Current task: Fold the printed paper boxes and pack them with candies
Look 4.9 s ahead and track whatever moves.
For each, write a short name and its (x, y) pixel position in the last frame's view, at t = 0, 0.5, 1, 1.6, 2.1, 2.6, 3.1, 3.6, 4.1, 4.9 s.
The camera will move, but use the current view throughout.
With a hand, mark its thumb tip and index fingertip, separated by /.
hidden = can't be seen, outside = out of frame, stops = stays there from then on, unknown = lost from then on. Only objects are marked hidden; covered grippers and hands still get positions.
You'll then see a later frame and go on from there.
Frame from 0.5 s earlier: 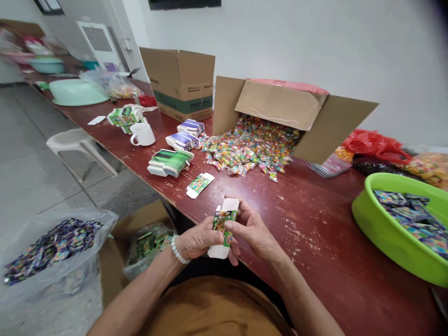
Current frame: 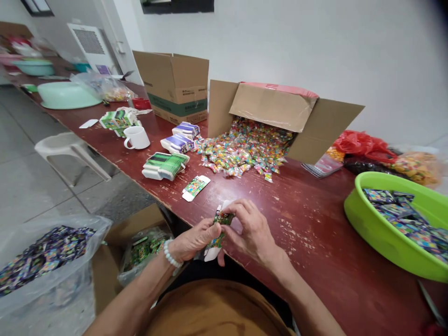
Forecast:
green printed paper candy box: (218, 231) (215, 236) (215, 236) (218, 222) (224, 217) (224, 233) (220, 238) (221, 232) (216, 227) (204, 214)
left hand: (223, 226)/(234, 237) (225, 233)/(228, 248) (228, 226)/(226, 241) (230, 224)/(228, 229) (226, 220)/(217, 198) (226, 218)/(222, 218) (221, 212)/(232, 217) (217, 205)/(237, 229) (217, 203)/(224, 203) (206, 209)/(197, 207)
right hand: (225, 225)/(223, 218) (231, 228)/(227, 226) (228, 226)/(231, 230) (228, 217)/(230, 211) (232, 209)/(235, 197) (231, 212)/(232, 212) (230, 219)/(227, 221) (224, 211)/(227, 216) (221, 204)/(219, 211) (238, 178)/(237, 178)

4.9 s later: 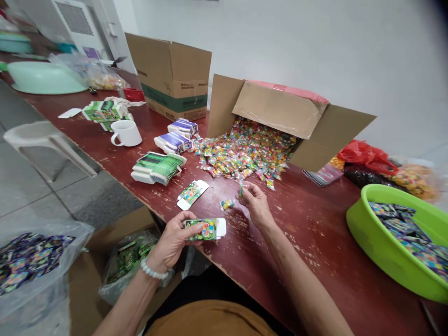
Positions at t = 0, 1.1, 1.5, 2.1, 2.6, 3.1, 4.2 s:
green printed paper candy box: (203, 230) (215, 246) (214, 250) (215, 253) (210, 249) (200, 246) hidden
small clear packet of colorful candy: (241, 191) (223, 230) hidden hidden hidden hidden hidden
left hand: (206, 225)/(195, 220) (210, 219)/(224, 218) (216, 225)/(221, 223) (215, 219)/(229, 217) (215, 222)/(221, 219) (203, 228)/(207, 222) (198, 201)/(189, 192)
right hand: (242, 187)/(239, 187) (231, 221)/(226, 216) (232, 233)/(222, 221) (223, 234)/(221, 239) (212, 252)/(211, 236) (194, 266)/(198, 221) (225, 212)/(230, 201)

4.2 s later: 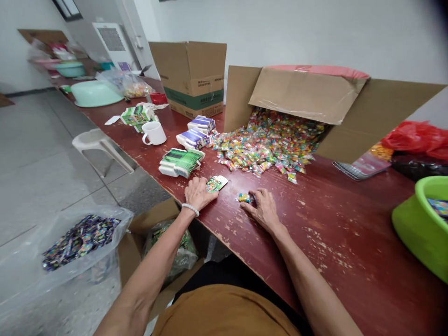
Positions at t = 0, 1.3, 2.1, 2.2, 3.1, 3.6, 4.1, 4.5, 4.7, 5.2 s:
green printed paper candy box: (215, 184) (239, 244) (235, 248) (236, 251) (235, 235) (243, 227) (246, 243) (245, 243) (241, 244) (240, 244)
left hand: (216, 193)/(207, 185) (244, 252)/(257, 256) (245, 242)/(247, 265) (247, 239)/(246, 267) (251, 241)/(247, 243) (246, 234)/(235, 207) (249, 227)/(246, 224) (249, 223)/(248, 216) (239, 214)/(254, 231) (240, 216)/(255, 221)
right hand: (242, 204)/(248, 194) (241, 232)/(243, 203) (248, 245)/(249, 242) (245, 247)/(249, 241) (246, 229)/(250, 221) (254, 220)/(254, 208) (257, 220)/(258, 225) (256, 222)/(252, 223) (252, 224)/(249, 228) (248, 226)/(247, 231)

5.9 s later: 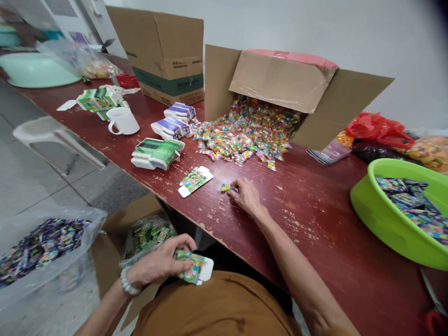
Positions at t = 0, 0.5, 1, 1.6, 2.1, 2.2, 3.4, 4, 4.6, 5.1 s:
green printed paper candy box: (191, 267) (195, 229) (207, 230) (203, 232) (206, 236) (205, 236) (211, 231) hidden hidden hidden
green printed paper candy box: (195, 181) (195, 181) (195, 181) (195, 181) (195, 181) (195, 181) (195, 181) (195, 181) (197, 179) (221, 229)
small packet of yellow and blue candy: (226, 188) (214, 207) (215, 229) hidden hidden hidden hidden hidden hidden hidden
left hand: (196, 270)/(195, 257) (203, 229)/(204, 221) (207, 241)/(212, 230) (203, 208)/(216, 218) (206, 206)/(219, 210) (206, 205)/(221, 205) (211, 208)/(218, 208) (149, 203)/(152, 198) (199, 186)/(190, 175) (226, 241)/(234, 237)
right hand: (229, 191)/(231, 189) (223, 204)/(218, 206) (226, 224)/(219, 222) (214, 218)/(216, 204) (214, 221)/(210, 221) (216, 223)/(210, 225) (209, 243)/(206, 213) (215, 226)/(212, 214) (217, 224)/(212, 217) (229, 209)/(227, 211)

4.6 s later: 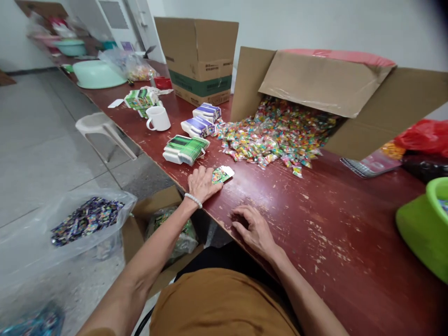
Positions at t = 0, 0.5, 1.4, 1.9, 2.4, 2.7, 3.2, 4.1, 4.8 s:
green printed paper candy box: (219, 175) (244, 227) (247, 236) (245, 237) (241, 227) (248, 220) (246, 231) (241, 235) (241, 230)
left hand: (221, 183)/(213, 171) (250, 240)/(256, 238) (250, 245)/(267, 248) (253, 248)/(257, 252) (257, 233)/(254, 236) (252, 223)/(244, 206) (250, 220)/(244, 210) (239, 206)/(254, 214) (242, 206)/(252, 206)
right hand: (236, 222)/(233, 215) (253, 209)/(249, 211) (253, 227)/(257, 213) (256, 240)/(257, 238) (250, 220)/(252, 213) (255, 211)/(252, 210) (254, 209)/(250, 215) (251, 221)/(249, 223) (251, 214)/(249, 219)

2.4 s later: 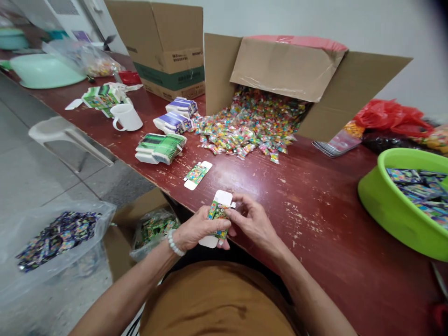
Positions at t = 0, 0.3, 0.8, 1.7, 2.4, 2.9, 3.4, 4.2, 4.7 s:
green printed paper candy box: (218, 219) (225, 211) (223, 222) (217, 227) (218, 222) (217, 234) (185, 256) (210, 217) (212, 217)
small clear packet of colorful candy: hidden hidden hidden hidden hidden hidden (240, 166) (226, 192) (221, 202)
left hand: (233, 222)/(233, 226) (229, 213)/(222, 198) (226, 211)/(221, 202) (216, 199)/(233, 205) (218, 199)/(231, 197) (225, 218)/(229, 211) (191, 256)/(195, 247) (222, 215)/(224, 202) (225, 219)/(228, 204)
right hand: (227, 211)/(230, 204) (231, 201)/(230, 201) (231, 199)/(228, 206) (226, 212)/(226, 214) (225, 205)/(226, 210) (235, 163)/(236, 153) (242, 168)/(240, 168) (232, 184)/(232, 189) (225, 198)/(224, 203)

